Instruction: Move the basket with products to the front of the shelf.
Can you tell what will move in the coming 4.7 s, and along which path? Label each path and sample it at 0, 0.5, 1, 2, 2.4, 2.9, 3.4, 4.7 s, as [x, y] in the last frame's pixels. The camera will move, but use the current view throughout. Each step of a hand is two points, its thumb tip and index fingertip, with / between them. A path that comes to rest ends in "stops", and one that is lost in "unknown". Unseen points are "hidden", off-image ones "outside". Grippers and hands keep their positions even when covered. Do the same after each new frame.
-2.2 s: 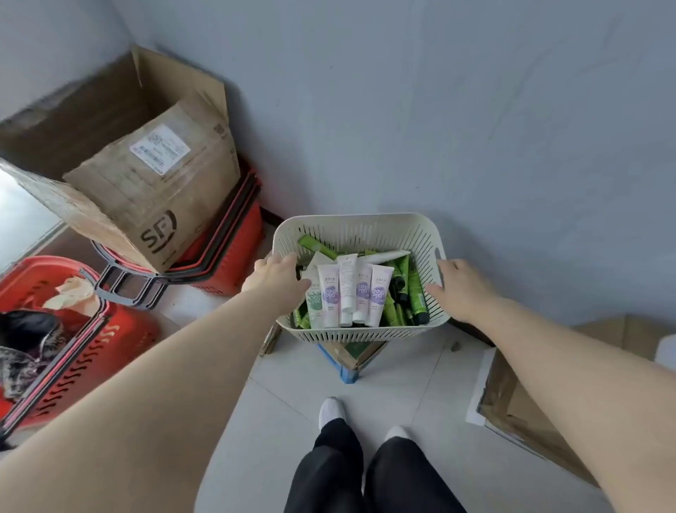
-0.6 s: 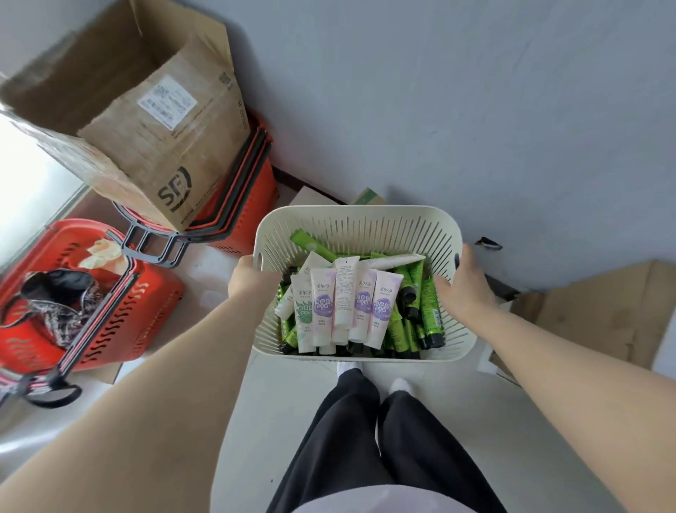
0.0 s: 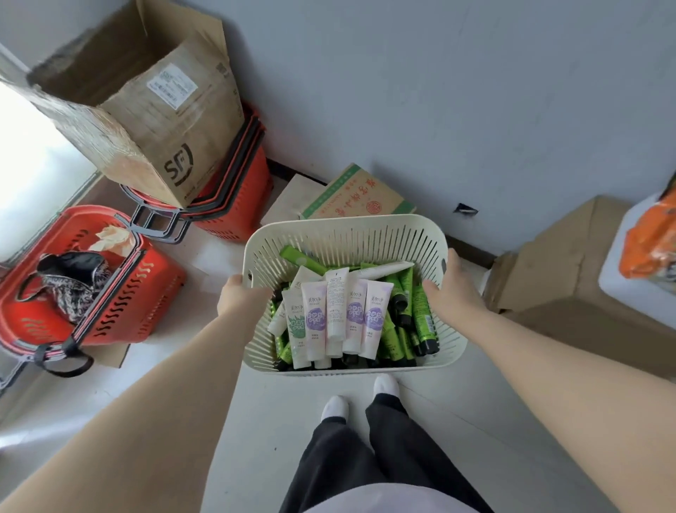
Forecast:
white slotted plastic basket: [352, 294] [433, 386] outside hidden hidden hidden hidden hidden
left hand: [264, 290]/[252, 280] [366, 313]/[361, 289] outside/[576, 488] unknown
right hand: [425, 279]/[451, 247] [530, 460]/[591, 453] outside unknown

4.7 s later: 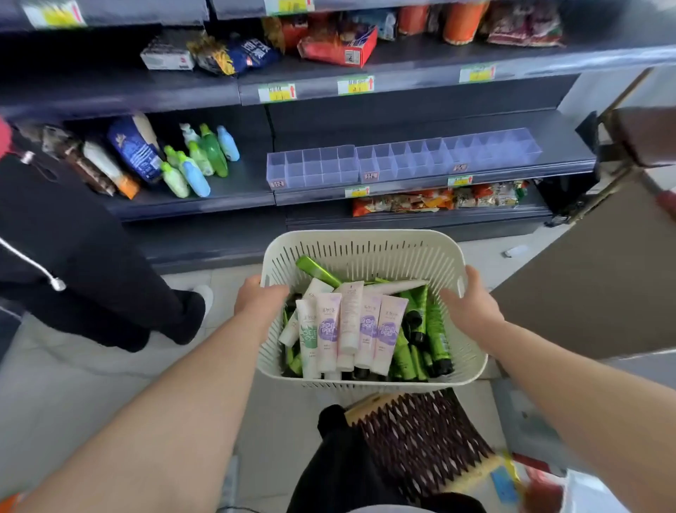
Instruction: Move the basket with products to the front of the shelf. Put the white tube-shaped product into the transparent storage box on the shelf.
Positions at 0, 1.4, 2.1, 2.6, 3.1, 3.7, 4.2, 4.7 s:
white slotted plastic basket: [369, 308] [343, 231] [356, 235] [372, 242] [375, 244] [374, 251] stops
left hand: [284, 285]/[274, 279] [276, 218]/[264, 216] [308, 226]/[293, 224] [332, 237]/[315, 235] [337, 243]/[321, 237] [341, 230]/[336, 212] [347, 228]/[347, 215] [329, 191]/[327, 176]
right hand: [444, 285]/[463, 264] [401, 203]/[416, 190] [401, 218]/[413, 202] [411, 225]/[421, 211] [414, 231]/[422, 219] [382, 239]/[378, 227] [380, 237]/[375, 222] [365, 197]/[364, 177]

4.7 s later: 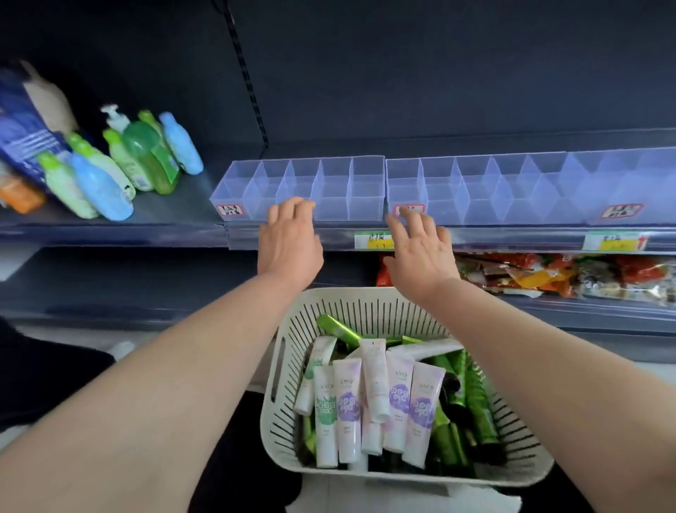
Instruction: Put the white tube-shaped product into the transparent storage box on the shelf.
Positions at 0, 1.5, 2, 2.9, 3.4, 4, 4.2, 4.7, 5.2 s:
white tube with purple label: [375, 380] [375, 380] [375, 380] [363, 379] [348, 361] [351, 325] [339, 268] [336, 123] [344, 133]
white tube with purple label: [398, 400] [398, 400] [398, 400] [398, 400] [398, 400] [402, 373] [401, 293] [384, 137] [385, 150]
left hand: [311, 231]/[309, 200] [345, 240]/[349, 217] [370, 338]/[372, 338] [385, 358]/[373, 352] [356, 340]/[351, 328] [351, 294]/[341, 302] [330, 239]/[327, 241] [312, 107]/[317, 92] [331, 112]/[337, 104]
right hand: [390, 253]/[391, 211] [408, 276]/[401, 239] [423, 344]/[414, 326] [418, 361]/[406, 339] [400, 365]/[391, 344] [397, 344]/[395, 339] [405, 265]/[396, 259] [404, 97]/[389, 92] [393, 118]/[386, 111]

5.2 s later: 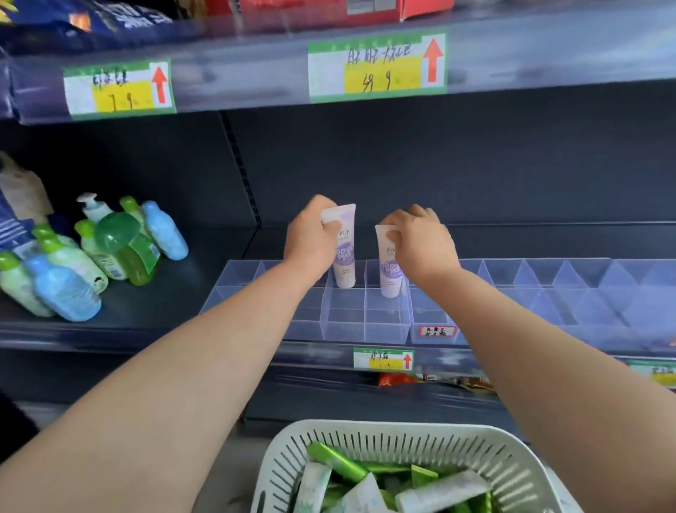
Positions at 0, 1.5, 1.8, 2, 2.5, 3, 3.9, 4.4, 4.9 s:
white tube with purple label: [342, 245] [338, 279] stops
white tube with purple label: outside outside outside outside outside outside [321, 356] [289, 246] [301, 266]
white tube with purple label: outside outside outside outside outside outside [240, 363] [225, 250] [263, 260]
left hand: [328, 222]/[335, 213] [365, 393]/[374, 379] [367, 467]/[375, 450] [368, 478]/[378, 460] outside/[388, 497] outside [212, 302]/[232, 291] [195, 224]/[209, 214] [249, 238]/[261, 229]
right hand: [397, 229]/[389, 219] [430, 447]/[416, 410] outside/[436, 498] outside [443, 506]/[431, 497] [447, 492]/[429, 478] [345, 299]/[324, 290] [302, 212]/[296, 202] [318, 233]/[299, 223]

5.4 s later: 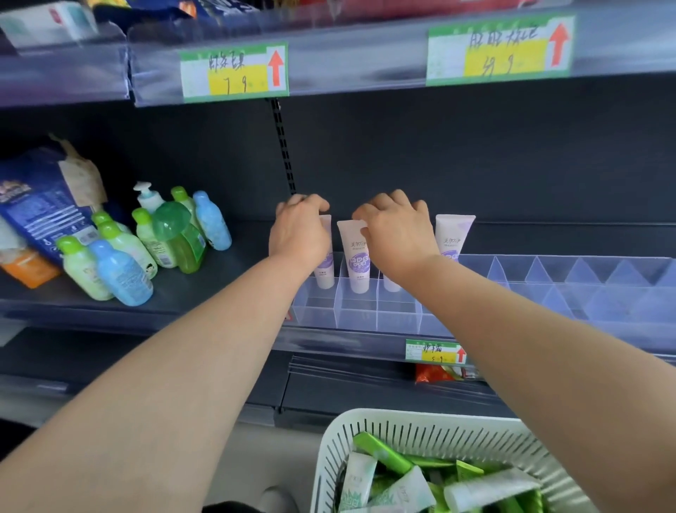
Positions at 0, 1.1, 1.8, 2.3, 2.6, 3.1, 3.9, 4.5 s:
white tube with purple label: outside outside outside [406, 485] [368, 430] [274, 267] [291, 249] [282, 227]
white tube with green label: [490, 489] [490, 489] [490, 489] [476, 512] [457, 478] [371, 299] [343, 260] [271, 256]
left hand: [312, 221]/[323, 200] [392, 473]/[408, 470] [406, 511]/[399, 509] [401, 432]/[403, 429] [350, 377]/[359, 375] [230, 242]/[246, 231] [270, 221]/[289, 212] [228, 255]/[242, 229]
right hand: [376, 227]/[360, 208] [481, 482]/[444, 447] [507, 503]/[482, 469] [498, 508]/[485, 479] [450, 443]/[452, 417] [382, 264]/[376, 242] [352, 233]/[344, 217] [276, 225]/[273, 210]

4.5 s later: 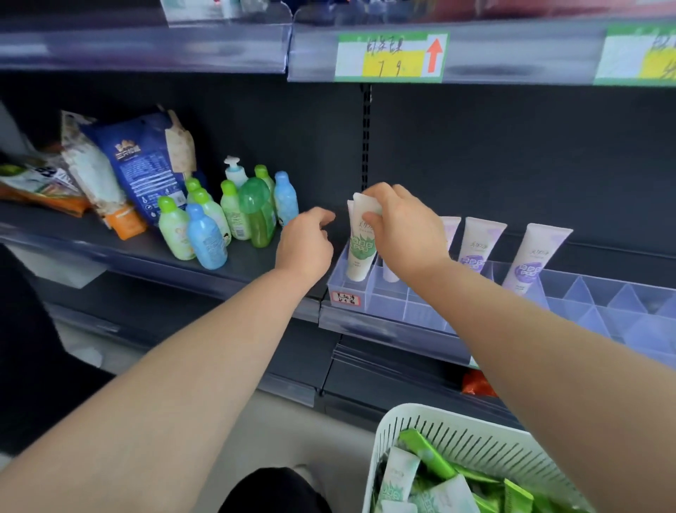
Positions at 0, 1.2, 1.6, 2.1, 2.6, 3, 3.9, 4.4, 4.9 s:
white tube with green label: [362, 238] [366, 276] stops
white tube with green label: [397, 508] [397, 508] [397, 508] [397, 508] outside outside [406, 261] [396, 273] [392, 276]
white tube with green label: outside outside outside outside outside outside [477, 281] [442, 275] [434, 280]
left hand: [314, 233]/[328, 211] [360, 305]/[376, 294] [436, 462]/[440, 454] [410, 489]/[414, 481] outside/[407, 510] [440, 484]/[439, 481] [394, 227]/[412, 229] [387, 239]/[403, 232] [384, 234]/[411, 219]
right hand: [371, 210]/[369, 195] [422, 327]/[417, 303] [488, 485]/[473, 458] outside/[452, 508] outside [533, 501]/[515, 485] [504, 238]/[491, 232] [457, 236]/[452, 235] [448, 249]/[444, 236]

